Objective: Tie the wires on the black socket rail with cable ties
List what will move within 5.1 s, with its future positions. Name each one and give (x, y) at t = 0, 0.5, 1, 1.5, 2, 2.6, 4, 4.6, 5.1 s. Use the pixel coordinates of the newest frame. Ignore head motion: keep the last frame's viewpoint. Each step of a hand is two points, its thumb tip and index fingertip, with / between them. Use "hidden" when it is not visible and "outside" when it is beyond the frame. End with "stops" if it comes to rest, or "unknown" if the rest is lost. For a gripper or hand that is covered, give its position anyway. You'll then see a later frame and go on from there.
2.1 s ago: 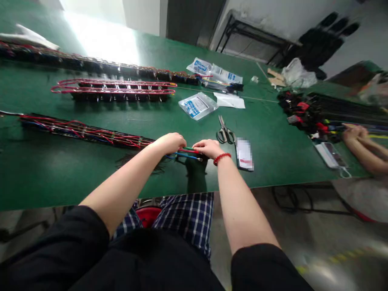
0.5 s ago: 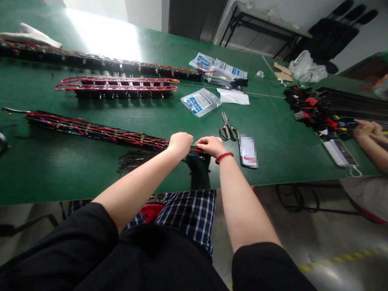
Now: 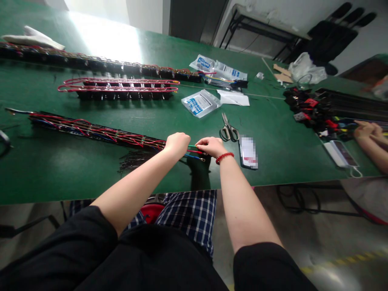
black socket rail with red, blue and green wires: (123, 137) (124, 138) (123, 137) (123, 136) (124, 136) (123, 136) (120, 130) (121, 126) (121, 126)
left hand: (183, 144)/(186, 145) (180, 142)/(182, 143) (176, 145)/(177, 145) (177, 144)/(179, 146) (188, 151)/(185, 153) (179, 146)/(178, 145) (133, 134)/(136, 126) (130, 142)/(130, 128) (139, 169)/(139, 147)
right hand: (198, 146)/(196, 147) (197, 145)/(196, 146) (195, 145)/(196, 147) (194, 145)/(197, 147) (193, 145)/(197, 148) (193, 144)/(197, 148) (178, 163)/(179, 154) (162, 153)/(161, 147) (151, 172)/(153, 150)

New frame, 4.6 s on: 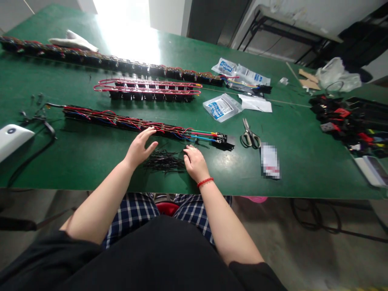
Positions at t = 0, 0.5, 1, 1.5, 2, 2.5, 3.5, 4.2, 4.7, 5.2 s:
left hand: (156, 143)/(156, 130) (161, 169)/(162, 148) (161, 159)/(162, 154) (159, 156)/(158, 157) (158, 155)/(157, 156) (153, 148)/(152, 148) (178, 161)/(170, 161) (176, 163)/(170, 162) (175, 164)/(170, 163) (173, 164)/(169, 163)
right hand: (184, 156)/(182, 150) (172, 173)/(175, 152) (179, 163)/(177, 154) (182, 160)/(181, 158) (182, 160)/(181, 158) (180, 162)/(180, 158) (189, 166)/(188, 165) stops

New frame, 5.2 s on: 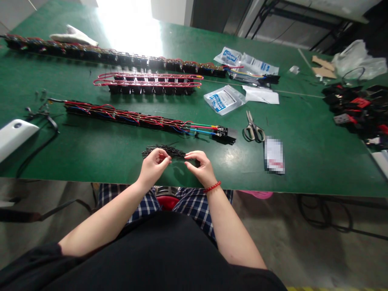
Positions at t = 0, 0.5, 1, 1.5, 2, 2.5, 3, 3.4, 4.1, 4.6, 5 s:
bunch of black cable ties: (166, 152) (166, 152) (166, 152) (166, 152) (167, 153) (167, 153) (174, 154) stops
single black cable tie: hidden hidden hidden hidden (187, 157) (190, 156) (192, 155) (189, 155) (190, 155) (203, 153) (203, 153)
left hand: (171, 157)/(167, 156) (175, 161)/(173, 159) (176, 163)/(175, 163) (176, 164)/(175, 163) (163, 166)/(162, 149) (165, 166)/(163, 138) (176, 160)/(177, 142) (174, 157)/(176, 149) (174, 155)/(174, 154) (181, 124)/(180, 121) (188, 122)/(185, 124)
right hand: (185, 162)/(185, 159) (186, 161)/(186, 160) (187, 160)/(186, 158) (187, 160)/(186, 157) (190, 158)/(190, 156) (194, 154)/(194, 153) (196, 153)/(196, 152) (191, 157)/(190, 155) (193, 155)/(192, 154) (211, 149)/(210, 149) (211, 149)/(210, 150)

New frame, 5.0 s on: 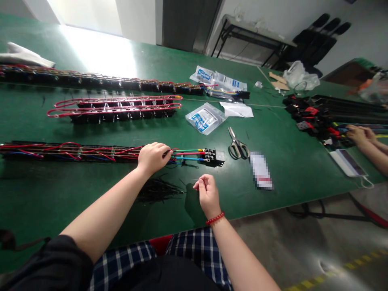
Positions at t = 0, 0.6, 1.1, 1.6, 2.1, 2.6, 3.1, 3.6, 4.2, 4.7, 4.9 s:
black socket rail with red, blue and green wires: (118, 154) (117, 147) (116, 148) (119, 155) (121, 154) (114, 150) (115, 145) stops
single black cable tie: (192, 185) (190, 181) (186, 181) (190, 184) (197, 185) (198, 144) (180, 139) (174, 142) (168, 145) stops
left hand: (171, 151)/(169, 152) (171, 151)/(170, 151) (171, 151)/(171, 150) (162, 140)/(168, 140) (174, 151)/(168, 152) (170, 145)/(166, 147) (166, 139)/(163, 142) (163, 139)/(162, 141) (164, 138)/(162, 141) (163, 138)/(163, 138) (164, 139)/(165, 137)
right hand: (200, 179)/(200, 179) (198, 182)/(195, 179) (196, 183)/(193, 180) (201, 179)/(199, 181) (204, 178)/(201, 180) (205, 143)/(204, 141) (185, 141)/(183, 141) (178, 142)/(175, 143) (169, 147)/(169, 151) stops

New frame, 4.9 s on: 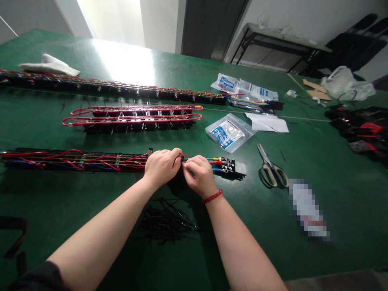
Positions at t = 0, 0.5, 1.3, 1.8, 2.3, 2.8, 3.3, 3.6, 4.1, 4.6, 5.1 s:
left hand: (179, 157)/(179, 155) (177, 155)/(181, 146) (175, 153)/(177, 154) stops
right hand: (185, 165)/(184, 171) (185, 162)/(181, 162) (184, 157)/(180, 156) (184, 157)/(182, 157) (183, 157)/(181, 155) (182, 157)/(180, 157) (182, 157)/(180, 156) (182, 157)/(180, 156) (184, 156)/(179, 156) stops

